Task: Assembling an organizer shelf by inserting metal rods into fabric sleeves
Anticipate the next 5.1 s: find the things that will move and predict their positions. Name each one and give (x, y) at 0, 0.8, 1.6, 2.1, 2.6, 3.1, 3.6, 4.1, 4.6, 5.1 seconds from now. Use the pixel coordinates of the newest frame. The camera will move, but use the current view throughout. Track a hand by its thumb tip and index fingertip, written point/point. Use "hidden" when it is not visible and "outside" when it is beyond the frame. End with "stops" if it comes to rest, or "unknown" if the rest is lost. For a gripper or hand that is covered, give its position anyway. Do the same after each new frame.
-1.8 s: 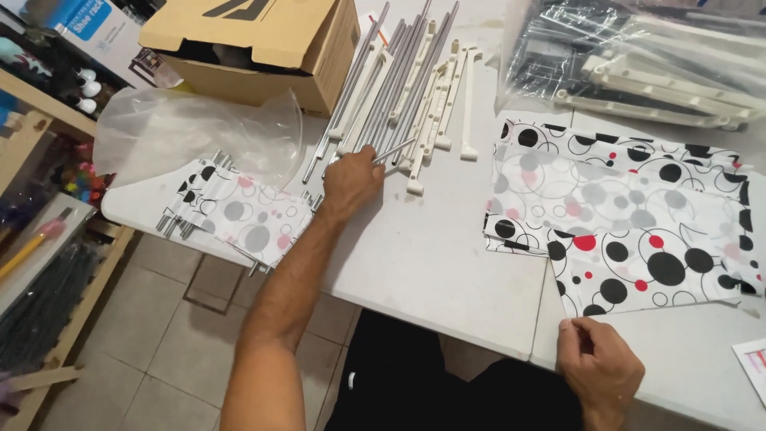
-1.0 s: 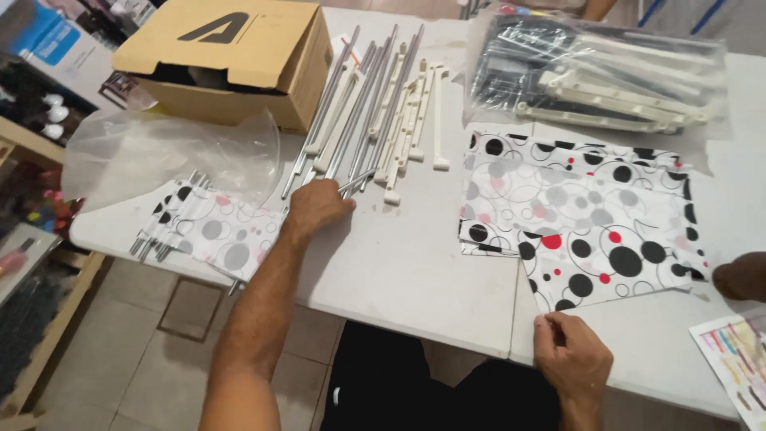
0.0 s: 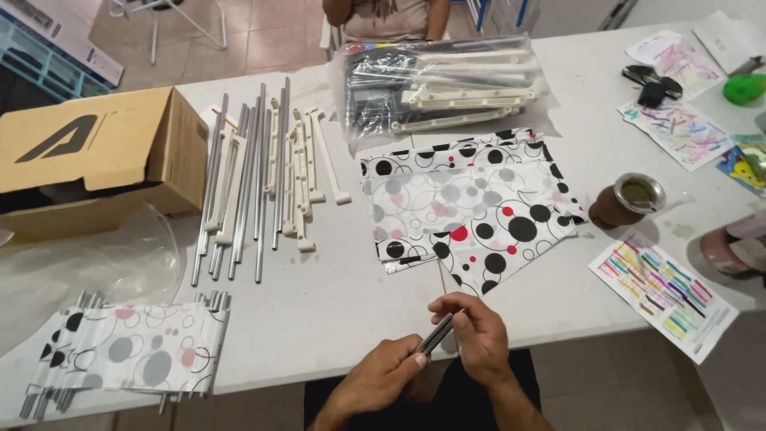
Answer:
short metal rod: (436, 335) (444, 350) (513, 248) (482, 237) (482, 240) (466, 248) (452, 239) (560, 275) (525, 269) (580, 262)
short metal rod: (438, 339) (441, 354) (414, 262) (423, 259) (416, 257) (416, 255) (414, 257) (331, 264) (515, 314) (570, 298)
left hand: (425, 356)/(415, 373) (425, 360)/(419, 360) (405, 295)/(411, 270) (419, 290)/(428, 290) (428, 293)/(428, 283) (432, 296)/(428, 286) (427, 295)/(425, 289) (359, 282)/(360, 265) (523, 368)/(514, 361) (508, 365)/(518, 318)
right hand: (457, 314)/(442, 301) (459, 351)/(453, 340) (499, 276)/(506, 277) (478, 280)/(464, 271) (477, 278)/(463, 270) (476, 275)/(454, 277) (482, 282)/(462, 286) (595, 296)/(558, 280) (511, 298)/(520, 305) (571, 292)/(574, 279)

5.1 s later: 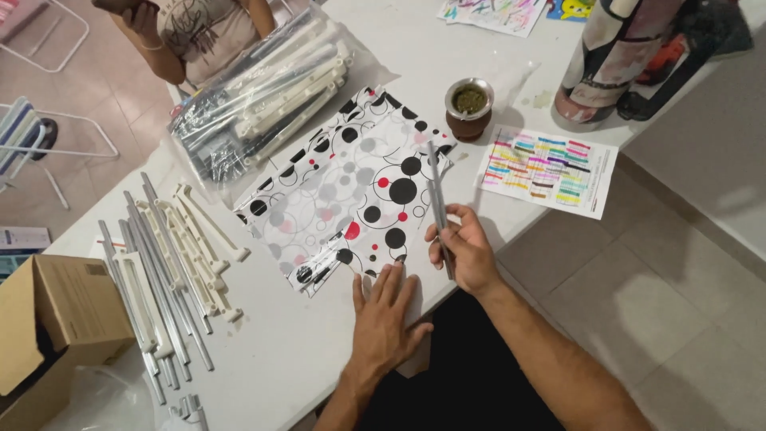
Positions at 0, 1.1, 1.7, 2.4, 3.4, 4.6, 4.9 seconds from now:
short metal rod: (437, 198) (399, 212) (385, 218) (347, 289) (327, 194) (330, 233) (331, 288)
short metal rod: (445, 233) (396, 261) (383, 268) (339, 293) (323, 262) (342, 275) (337, 295)
small circle-patterned fabric sleeve: (390, 221) (287, 358) (317, 366) (320, 365) (316, 365) (314, 371) (307, 368)
left hand: (426, 322)/(414, 277) (265, 362)/(266, 354) (335, 321)/(336, 322) (280, 312)/(292, 306) (291, 323)/(297, 312) (288, 326)/(294, 324) (253, 325)/(274, 333)
right hand: (441, 229)/(443, 214) (393, 248)/(383, 244) (380, 258)/(371, 250) (339, 297)/(334, 291) (316, 231)/(301, 236) (335, 259)/(322, 259) (337, 293)/(330, 288)

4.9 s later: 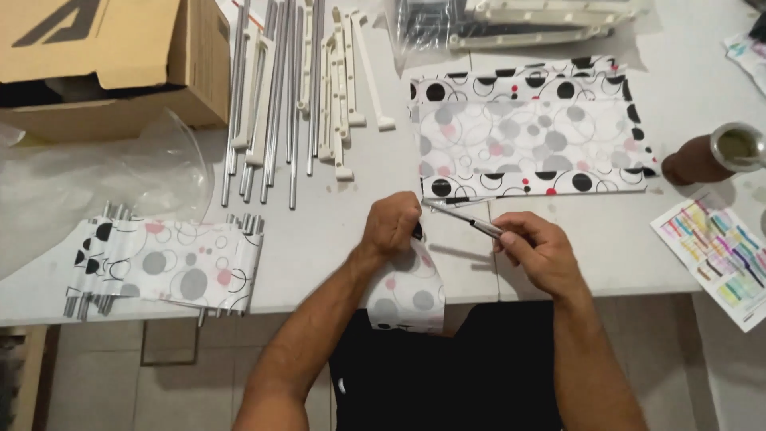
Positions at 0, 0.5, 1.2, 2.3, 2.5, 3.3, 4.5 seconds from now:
short metal rod: (467, 220) (471, 228) (469, 224) (464, 189) (485, 147) (478, 162) (478, 162)
short metal rod: (500, 236) (513, 236) (507, 230) (532, 200) (599, 218) (523, 302) (517, 314)
small circle-patterned fabric sleeve: (406, 275) (405, 273) (402, 272) (456, 262) (473, 226) (446, 216) (447, 222)
left hand: (414, 206)/(410, 224) (413, 204)/(411, 225) (415, 209)/(413, 225) (487, 187)/(487, 188) (472, 168)/(492, 142) (465, 279)/(460, 275) (473, 296)/(462, 289)
right hand: (504, 234)/(494, 224) (517, 230)/(508, 225) (511, 223)/(501, 219) (556, 190)/(533, 178) (615, 204)/(580, 196) (525, 304)/(514, 290) (521, 320)/(508, 303)

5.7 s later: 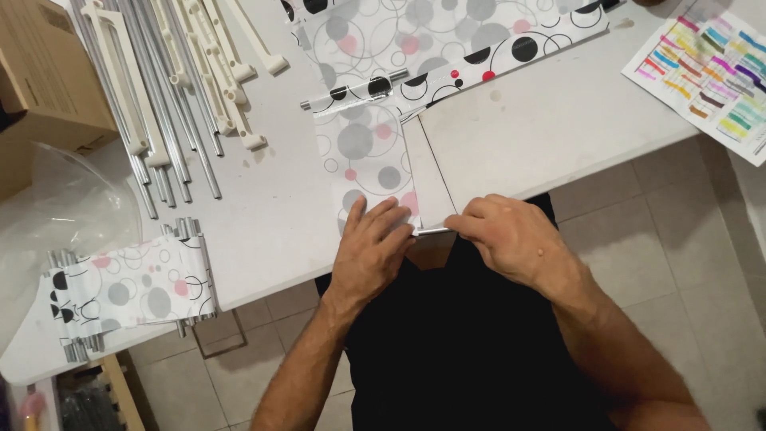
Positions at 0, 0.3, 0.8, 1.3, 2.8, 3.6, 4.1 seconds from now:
short metal rod: (354, 91) (354, 91) (354, 91) (354, 91) (341, 146) (164, 284) (162, 269)
short metal rod: (448, 229) (442, 232) (438, 230) (416, 222) (299, 228) (48, 312) (42, 291)
small circle-patterned fabric sleeve: (367, 164) (367, 168) (371, 171) (369, 169) (338, 175) (103, 294) (101, 278)
left hand: (415, 238)/(410, 231) (411, 240)/(404, 232) (412, 244)/(405, 241) (407, 234)/(401, 230) (263, 282)/(278, 287) (83, 348)/(83, 332) (289, 172)/(275, 149)
right hand: (459, 231)/(450, 227) (450, 234)/(444, 233) (448, 237)/(443, 233) (447, 213)/(455, 203) (388, 158)/(391, 154) (271, 292)/(261, 270) (360, 102)/(360, 54)

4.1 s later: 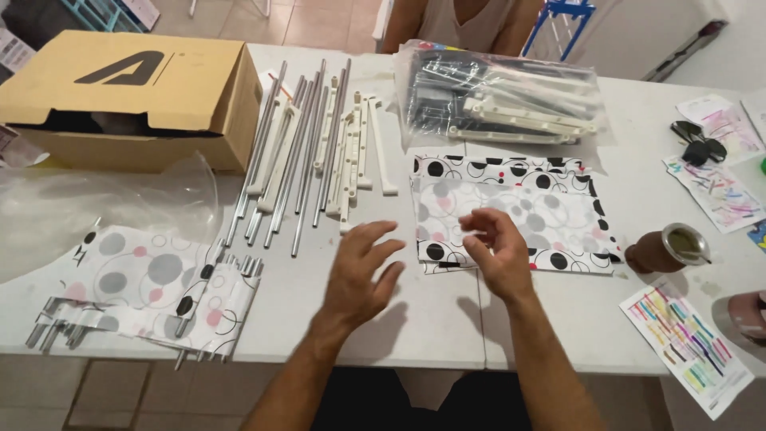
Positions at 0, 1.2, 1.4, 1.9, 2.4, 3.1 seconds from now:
left hand: (404, 261)/(404, 243) (469, 220)/(479, 206) stops
right hand: (463, 240)/(472, 213) (470, 207)/(462, 194) stops

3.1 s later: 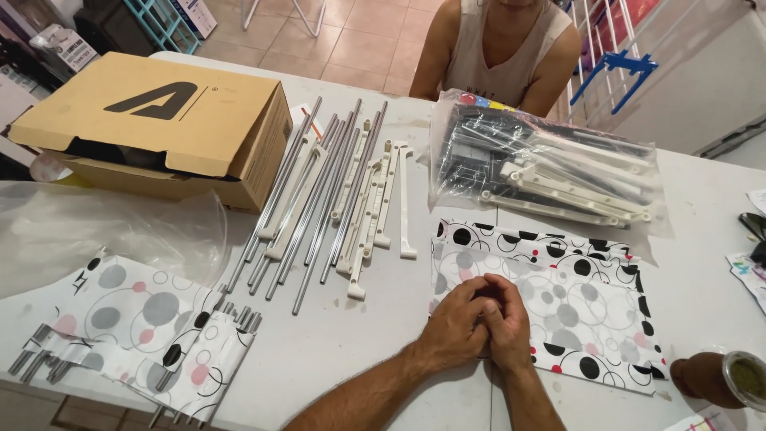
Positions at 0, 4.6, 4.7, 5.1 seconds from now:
left hand: (486, 319)/(499, 301) (519, 363)/(517, 323) stops

